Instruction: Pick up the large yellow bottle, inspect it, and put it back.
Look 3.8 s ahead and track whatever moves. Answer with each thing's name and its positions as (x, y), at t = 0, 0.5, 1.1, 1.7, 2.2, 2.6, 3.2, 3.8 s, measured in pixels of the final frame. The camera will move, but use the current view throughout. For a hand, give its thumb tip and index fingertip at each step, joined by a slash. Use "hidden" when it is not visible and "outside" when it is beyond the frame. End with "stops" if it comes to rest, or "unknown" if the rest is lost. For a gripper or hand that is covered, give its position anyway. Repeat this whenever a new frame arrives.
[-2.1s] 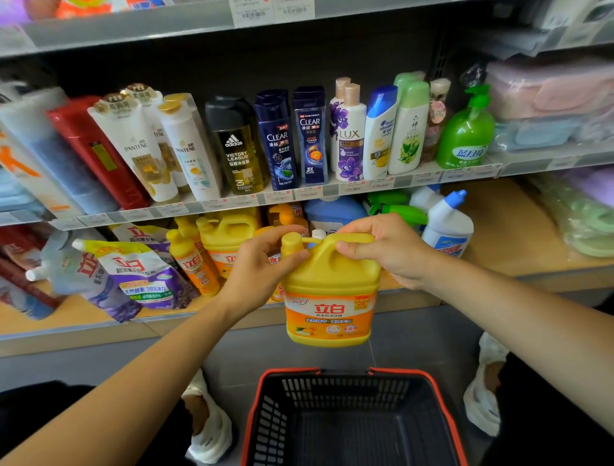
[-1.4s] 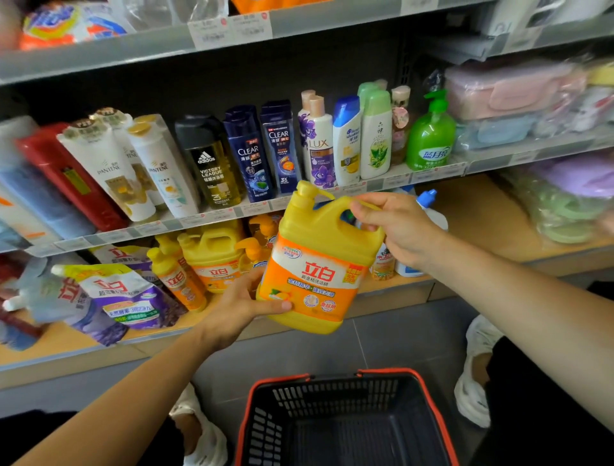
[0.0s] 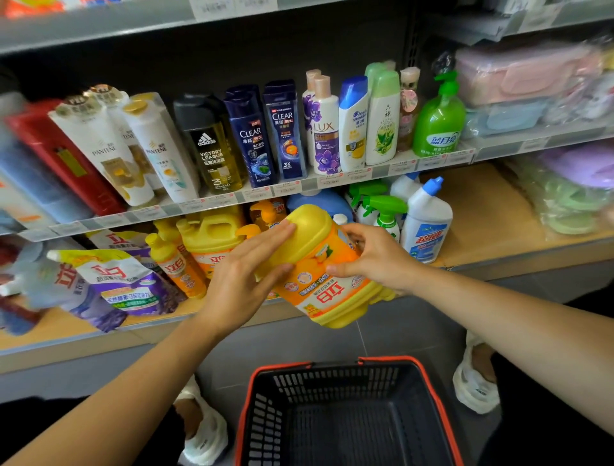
large yellow detergent jug: (321, 269) (307, 270) (286, 259) (295, 265) (303, 264) (310, 279) (308, 291) (308, 272)
left hand: (291, 266)/(288, 225) (289, 262)/(277, 231) (299, 270)/(271, 214) (313, 281)/(288, 221) (306, 284)/(284, 224) (312, 294)/(296, 233) (302, 264)/(297, 248) (277, 299)/(276, 293)
right hand: (326, 270)/(327, 240) (327, 265)/(324, 240) (326, 249)/(318, 225) (315, 253)/(303, 237) (329, 282)/(322, 222) (328, 292)/(317, 237) (319, 296)/(312, 257) (344, 244)/(340, 227)

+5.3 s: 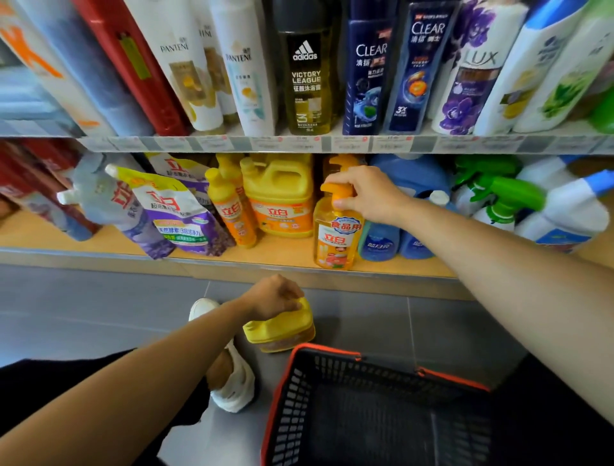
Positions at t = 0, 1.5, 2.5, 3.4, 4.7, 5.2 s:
large yellow detergent jug: (279, 196) (276, 231) (437, 272) (460, 302) (475, 281) (472, 288)
orange pump soap bottle: (338, 231) (344, 231) hidden (380, 265) stops
left hand: (297, 304)/(298, 297) (278, 210)/(271, 201) (362, 239)/(367, 213) (413, 244)/(406, 247) (408, 222)/(411, 177) (415, 227)/(424, 207)
right hand: (333, 202)/(323, 180) (335, 223)/(332, 181) (436, 209)/(435, 196) (425, 253)/(415, 232) (461, 212)/(462, 187) (455, 225)/(451, 197)

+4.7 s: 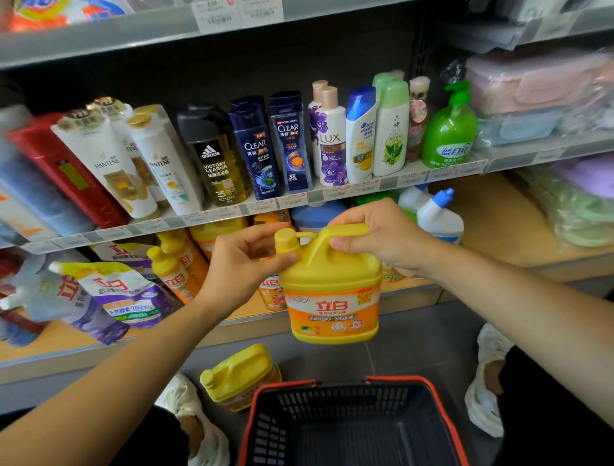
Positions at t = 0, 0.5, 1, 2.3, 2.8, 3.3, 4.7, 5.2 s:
large yellow detergent jug: (331, 286) (336, 292) (335, 293) (323, 238) (309, 298) (331, 297) (333, 278) (322, 285)
left hand: (295, 257)/(291, 226) (304, 260)/(310, 244) (307, 259)/(315, 246) (294, 276)/(278, 227) (325, 312)/(319, 253) (321, 286)/(330, 257) (279, 255)/(278, 235) (284, 242)/(281, 249)
right hand: (330, 242)/(326, 226) (331, 252)/(327, 233) (326, 256)/(322, 241) (391, 213)/(386, 203) (333, 325)/(318, 269) (332, 308)/(320, 261) (337, 272)/(338, 239) (333, 285)/(327, 243)

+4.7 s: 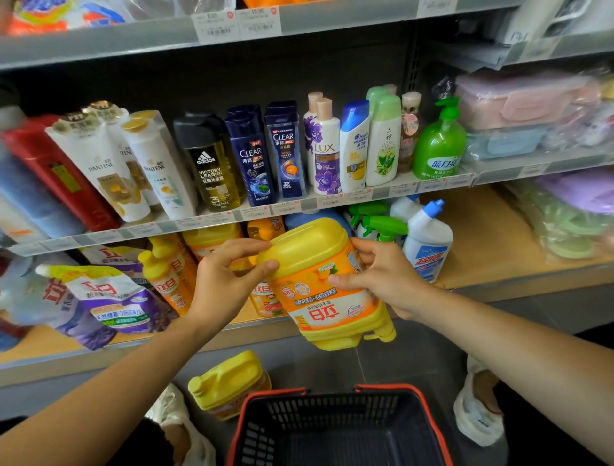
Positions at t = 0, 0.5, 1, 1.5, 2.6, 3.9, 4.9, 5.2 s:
large yellow detergent jug: (324, 285) (315, 291) (314, 284) (318, 257) (292, 335) (296, 362) stops
orange pump soap bottle: (265, 293) (265, 293) (265, 293) (265, 293) (265, 293) (212, 285) (221, 289) (223, 288)
left hand: (271, 262)/(271, 242) (277, 249)/(274, 256) (255, 250)/(267, 241) (304, 306)/(304, 295) (301, 315)/(289, 300) (224, 290)/(224, 283) (233, 270)/(224, 229) (226, 278)/(224, 242)
right hand: (328, 280)/(330, 247) (324, 293)/(319, 251) (325, 285)/(321, 244) (343, 242)/(340, 222) (374, 390)/(369, 374) (262, 281)/(260, 258) (258, 269)/(260, 238) (255, 270)/(256, 237)

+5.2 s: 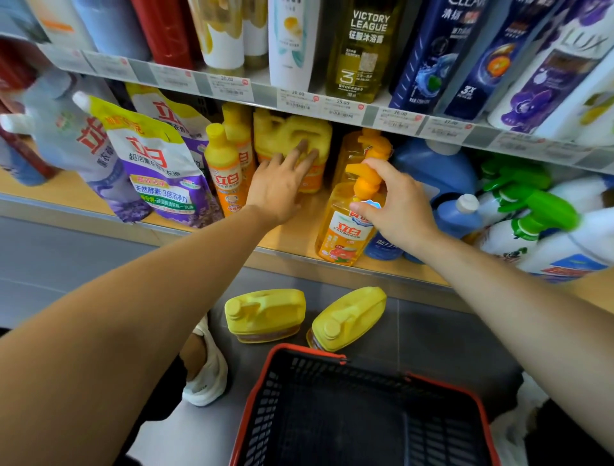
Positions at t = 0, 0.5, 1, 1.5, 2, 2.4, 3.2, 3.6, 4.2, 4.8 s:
large yellow detergent jug: (292, 147) (298, 182) (286, 203) (274, 206) (421, 300) (478, 289) (511, 301) (541, 359) (579, 374) outside
orange pump soap bottle: (349, 220) (351, 220) (359, 221) (385, 229) hidden hidden hidden (543, 241) stops
left hand: (296, 198)/(310, 151) (309, 193)/(298, 172) (313, 169)/(294, 157) (310, 160)/(290, 154) (477, 229)/(433, 220) (428, 225)/(428, 197) (544, 232)/(558, 221) (507, 280)/(495, 273) (511, 304)/(514, 284) outside/(612, 261)
right hand: (351, 203)/(366, 159) (346, 201)/(361, 157) (345, 202)/(360, 154) (350, 206)/(367, 148) (432, 317)/(416, 216) (503, 305)/(493, 232) (527, 275)/(542, 258) (520, 293)/(525, 291) (532, 310)/(563, 309) outside

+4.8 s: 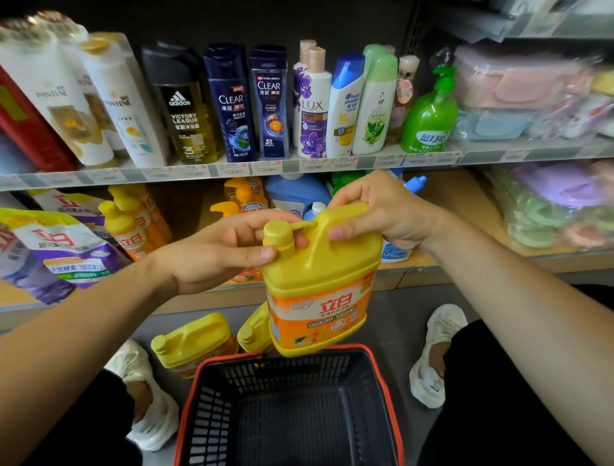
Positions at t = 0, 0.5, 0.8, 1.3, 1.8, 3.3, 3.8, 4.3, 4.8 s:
large yellow detergent jug: (319, 281) (314, 252) (312, 248) (323, 227) (333, 185) (296, 269) (302, 256) (298, 243) (300, 245)
left hand: (279, 250)/(304, 224) (285, 218)/(283, 189) (299, 196)/(299, 185) (296, 225)/(303, 197) (286, 226)/(292, 209) (298, 245)/(312, 218) (284, 219)/(291, 180) (255, 184)/(265, 184) (273, 208)/(282, 179)
right hand: (331, 234)/(326, 223) (303, 219)/(318, 211) (316, 199)/(324, 194) (345, 169)/(351, 165) (399, 134)/(405, 145) (293, 281)/(303, 239) (291, 260)/(307, 230) (300, 251)/(314, 218) (298, 256)/(311, 212)

